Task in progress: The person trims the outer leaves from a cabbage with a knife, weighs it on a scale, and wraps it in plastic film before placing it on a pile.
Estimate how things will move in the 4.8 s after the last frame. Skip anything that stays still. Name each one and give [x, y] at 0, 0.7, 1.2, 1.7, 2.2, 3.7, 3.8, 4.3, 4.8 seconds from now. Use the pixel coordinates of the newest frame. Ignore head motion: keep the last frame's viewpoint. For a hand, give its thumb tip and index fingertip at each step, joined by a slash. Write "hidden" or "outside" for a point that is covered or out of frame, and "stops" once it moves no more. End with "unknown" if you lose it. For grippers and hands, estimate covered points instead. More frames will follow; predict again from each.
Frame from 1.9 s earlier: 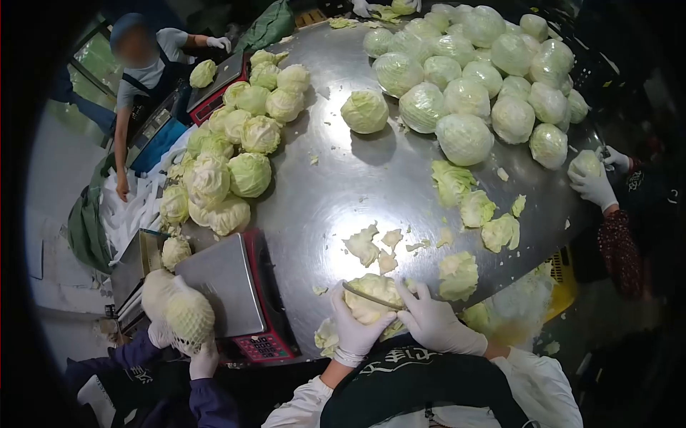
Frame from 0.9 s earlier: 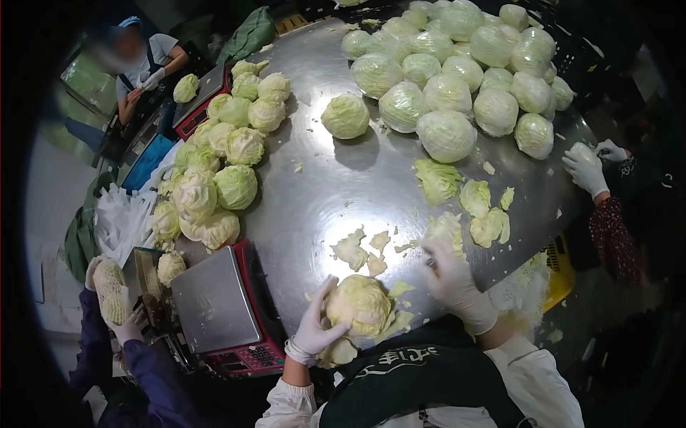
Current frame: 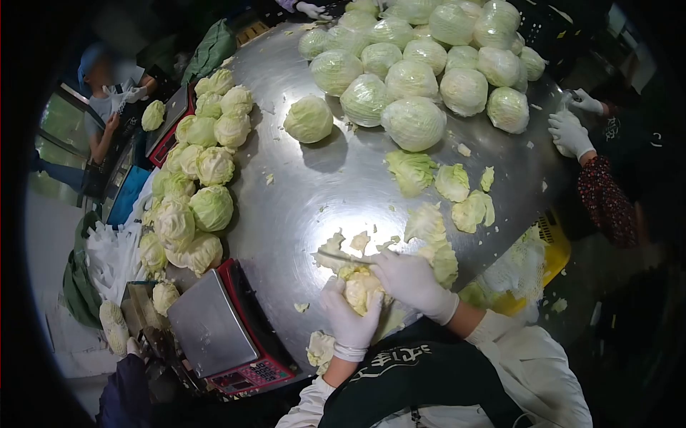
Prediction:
curved knife: [349, 258] [342, 306] [352, 261] [339, 301] [365, 295] hidden [510, 225] [387, 320] [384, 309]
pale green cabbage: [361, 289] [341, 305] [348, 314] [341, 335] [354, 307] [320, 312] [332, 304] [378, 329] [379, 331]
bunch of loose cabbage leaves: [437, 260] [437, 260] [437, 260] [437, 260] [437, 260] [486, 264] hidden hidden hidden
left hand: [376, 295]/[341, 281] [363, 322]/[313, 305] [370, 325]/[316, 309] [346, 346]/[307, 326] [379, 326]/[328, 296] [292, 314]/[326, 296] [299, 303]/[336, 287] [347, 309]/[371, 304] [346, 309]/[372, 306]
right hand: [376, 270]/[377, 263] [369, 312]/[361, 280] [364, 285]/[368, 274] [359, 324]/[356, 295] [368, 321]/[359, 283] [491, 256]/[498, 232] [511, 249]/[522, 223] [412, 325]/[389, 299] [413, 314]/[389, 291]

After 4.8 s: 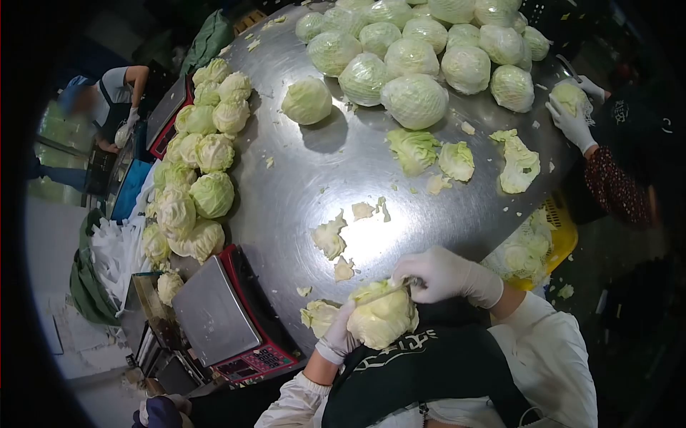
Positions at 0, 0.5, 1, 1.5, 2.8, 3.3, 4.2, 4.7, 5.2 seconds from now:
curved knife: [386, 292] [360, 284] [406, 241] [407, 212] [395, 275] [384, 279] [418, 256] [404, 262] [398, 250]
pale green cabbage: [382, 315] [375, 297] [360, 302] [329, 320] [158, 291] [150, 251] [176, 270] stops
pale green cabbage: [307, 101] [307, 101] [307, 101] [307, 101] [307, 101] [307, 101] [309, 100] [368, 261] [384, 266]
left hand: [347, 292]/[374, 289] [346, 288]/[375, 284] [348, 302]/[364, 287] [326, 303]/[354, 293] [141, 309]/[147, 279] [147, 271]/[156, 253] [310, 86]/[296, 98] [380, 287]/[344, 235] [401, 294]/[358, 247]
right hand: [416, 297]/[391, 273] [383, 306]/[382, 286] [415, 276]/[416, 247] [398, 249]/[400, 243] [405, 306]/[399, 300] [402, 311]/[399, 307] [424, 279]/[422, 269] [413, 274]/[411, 257] [419, 279]/[423, 272]

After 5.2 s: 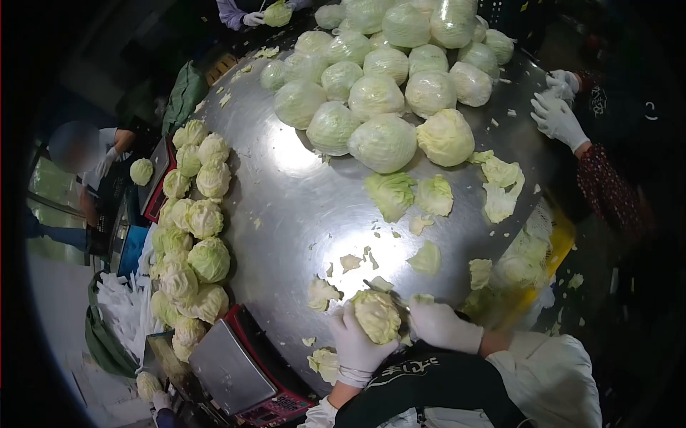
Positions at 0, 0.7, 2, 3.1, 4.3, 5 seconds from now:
curved knife: [388, 296] [372, 305] [360, 312] [365, 309] [389, 267] [388, 265]
pale green cabbage: [375, 316] [360, 319] [385, 342] [367, 342] [358, 348] [338, 345]
left hand: [395, 339]/[347, 303] [378, 330]/[336, 310] [389, 358]/[364, 324] [380, 364]/[360, 332] [374, 373]/[348, 332] [320, 358]/[321, 326]
right hand: [412, 320]/[415, 313] [386, 318]/[380, 294] [373, 328]/[374, 308] [385, 315]/[383, 303] [402, 285]/[404, 274] [400, 296]/[408, 293]

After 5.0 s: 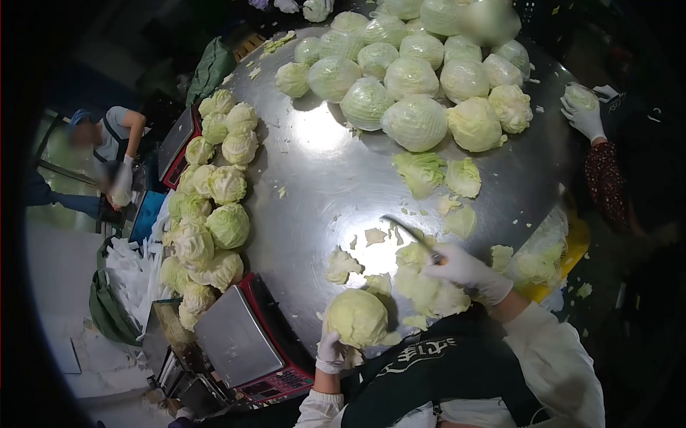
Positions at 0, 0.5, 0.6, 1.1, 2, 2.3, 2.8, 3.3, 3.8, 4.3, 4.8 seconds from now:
curved knife: [416, 239] [448, 240] [443, 244] [444, 250] [507, 285] [518, 250] [422, 291] [415, 279] [463, 188] [443, 224] [357, 325]
pale green cabbage: [356, 318] [296, 267] [281, 259] [255, 250] [255, 250] [255, 250] [255, 250] [255, 250] [252, 248] [303, 277] [363, 322]
yellowish cabbage: [474, 124] [474, 124] [474, 124] [474, 124] [467, 178] [400, 272] [381, 297] [388, 299] [430, 226] [422, 229] [422, 229]
bunch of loose cabbage leaves: [431, 289] [431, 289] [431, 289] [431, 289] [484, 269] [527, 231] [517, 228] stops
left hand: [336, 329]/[339, 298] [273, 271]/[304, 252] [261, 266]/[289, 247] [323, 198]/[327, 192] [475, 204]/[471, 147] [400, 303]/[410, 251] [387, 312]/[350, 290] [400, 311]/[363, 282] [297, 239]/[258, 218] [319, 288]/[274, 267] [391, 336]/[343, 310]
right hand: [425, 270]/[432, 269] [455, 265]/[460, 251] [453, 271]/[458, 258] [464, 278]/[465, 267] [516, 303]/[511, 293] [519, 282]/[512, 277] [436, 308]/[440, 301] [422, 313]/[424, 291] [454, 225]/[458, 207] [436, 263]/[437, 245] [377, 324]/[378, 313]

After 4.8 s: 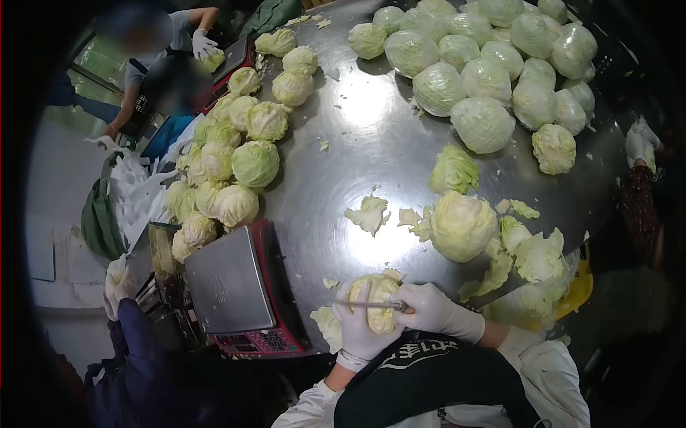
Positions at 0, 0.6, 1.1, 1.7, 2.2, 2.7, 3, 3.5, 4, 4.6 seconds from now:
curved knife: [373, 304] [419, 284] [428, 290] [415, 275] [430, 268] [453, 242] [454, 255] [445, 275] [456, 279] [474, 281]
pale green cabbage: [375, 303] [382, 301] [397, 306] [393, 308] [369, 305] [354, 292] [334, 284] [207, 191] [216, 163] [216, 163]
yellowish cabbage: [463, 226] [463, 226] [463, 226] [463, 226] [463, 226] [463, 226] [463, 226] [463, 226] [463, 226] [412, 283]
left hand: [400, 325]/[364, 285] [389, 323]/[355, 294] [408, 331]/[374, 288] [404, 334]/[373, 288] [386, 324]/[375, 288] [350, 288]/[385, 277] [318, 278]/[353, 262] [191, 189]/[188, 195] [381, 208]/[357, 150] [414, 315]/[406, 253]
right hand: [394, 309]/[398, 298] [434, 310]/[431, 284] [432, 305]/[427, 280] [435, 300]/[429, 280] [429, 305]/[429, 283] [445, 277]/[451, 275] [453, 288]/[455, 272] [447, 303]/[452, 286] [453, 302]/[457, 285] [477, 301]/[479, 285]

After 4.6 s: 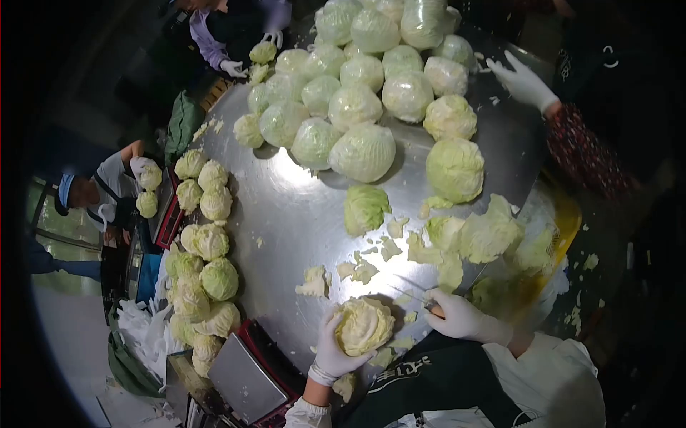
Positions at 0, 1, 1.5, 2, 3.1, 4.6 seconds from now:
curved knife: [418, 299] [376, 306] [358, 315] [349, 330] [356, 322] [370, 300]
yellowish cabbage: [363, 325] [370, 329] [356, 340] [357, 326] [353, 335] [359, 330]
left hand: [376, 351]/[337, 308] [373, 329]/[340, 318] [366, 359]/[324, 342] [372, 337]/[335, 323] [356, 345]/[324, 320] [362, 341]/[328, 329]
right hand: [428, 314]/[426, 299] [402, 328]/[406, 319] [371, 344]/[364, 313] [378, 340]/[361, 310] [368, 340]/[355, 311] [386, 319]/[376, 299]

